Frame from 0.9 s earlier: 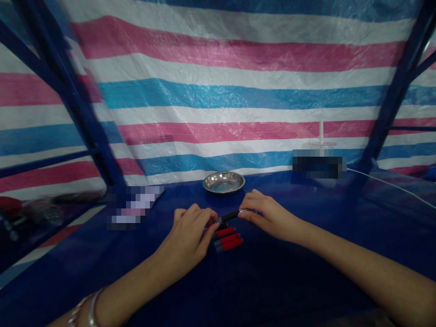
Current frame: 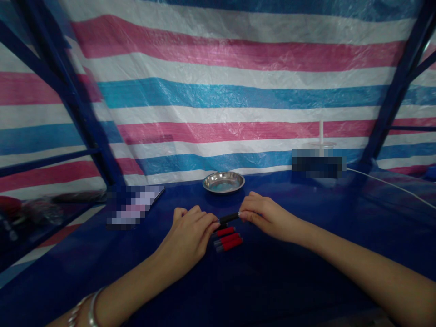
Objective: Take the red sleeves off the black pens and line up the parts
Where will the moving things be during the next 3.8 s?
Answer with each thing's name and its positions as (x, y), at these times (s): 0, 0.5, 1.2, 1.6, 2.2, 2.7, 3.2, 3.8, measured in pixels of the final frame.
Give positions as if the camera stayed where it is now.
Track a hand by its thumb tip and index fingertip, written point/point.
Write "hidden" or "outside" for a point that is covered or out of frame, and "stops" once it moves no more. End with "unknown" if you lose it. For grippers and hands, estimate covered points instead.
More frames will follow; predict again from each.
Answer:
left hand: (215, 222)/(218, 228) (215, 222)/(216, 229) (216, 222)/(218, 226) (216, 223)/(218, 226) (215, 222)/(217, 226) (215, 222)/(217, 225) (215, 221)/(216, 228) (215, 220)/(214, 236)
right hand: (240, 216)/(245, 225) (240, 213)/(241, 220) (241, 216)/(238, 212) (241, 215)/(239, 213) (244, 214)/(240, 212) (242, 216)/(241, 216) stops

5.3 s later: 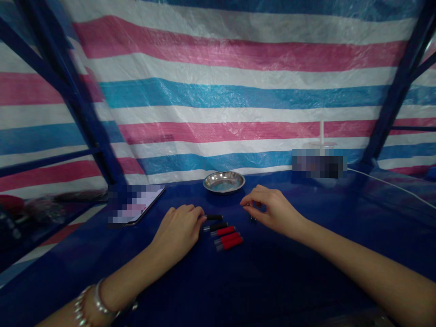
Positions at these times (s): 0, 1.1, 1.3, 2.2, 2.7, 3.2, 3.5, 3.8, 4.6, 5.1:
left hand: (203, 217)/(203, 220) (203, 219)/(204, 222) (202, 219)/(204, 221) (207, 219)/(208, 219) (208, 218)/(211, 215) (209, 217)/(212, 217) (210, 217)/(212, 217) (210, 218)/(213, 218) (216, 223)/(219, 226) (226, 242)/(225, 243)
right hand: (248, 208)/(241, 208) (244, 219)/(241, 217) (245, 221)/(242, 219) (246, 225)/(243, 223) stops

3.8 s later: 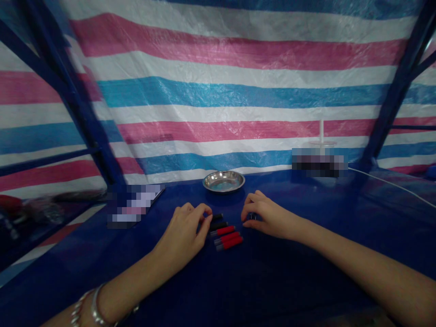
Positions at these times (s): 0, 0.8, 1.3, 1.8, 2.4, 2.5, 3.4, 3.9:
pen barrel with red sleeve: (230, 243) (230, 243) (230, 243) (232, 243) (233, 244) (231, 235) (225, 217) (226, 218)
left hand: (210, 217)/(213, 218) (216, 222)/(219, 226) (226, 241)/(225, 243) (226, 250)/(224, 250) (225, 248)/(223, 250) (226, 240)/(224, 241) (220, 224)/(218, 225) (219, 226)/(220, 225)
right hand: (246, 225)/(243, 223) (246, 224)/(244, 222) (246, 225)/(244, 223) (246, 225)/(244, 224) (243, 217)/(240, 216) (242, 212)/(240, 211) (238, 217)/(238, 212) (239, 219)/(239, 214)

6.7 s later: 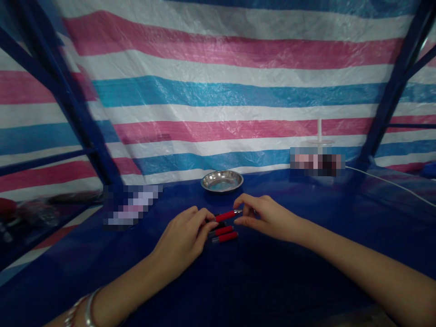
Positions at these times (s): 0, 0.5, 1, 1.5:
pen barrel with red sleeve: (223, 216) (224, 217) (225, 217) (233, 237)
silver pen tip: (238, 212) (236, 214) (238, 215) (249, 233)
left hand: (212, 222)/(214, 224) (213, 223)/(215, 225) (214, 224)/(216, 226) (223, 243)/(223, 245)
right hand: (236, 223)/(233, 213) (236, 216)/(238, 221) (237, 216)/(239, 221) (242, 209)/(240, 204)

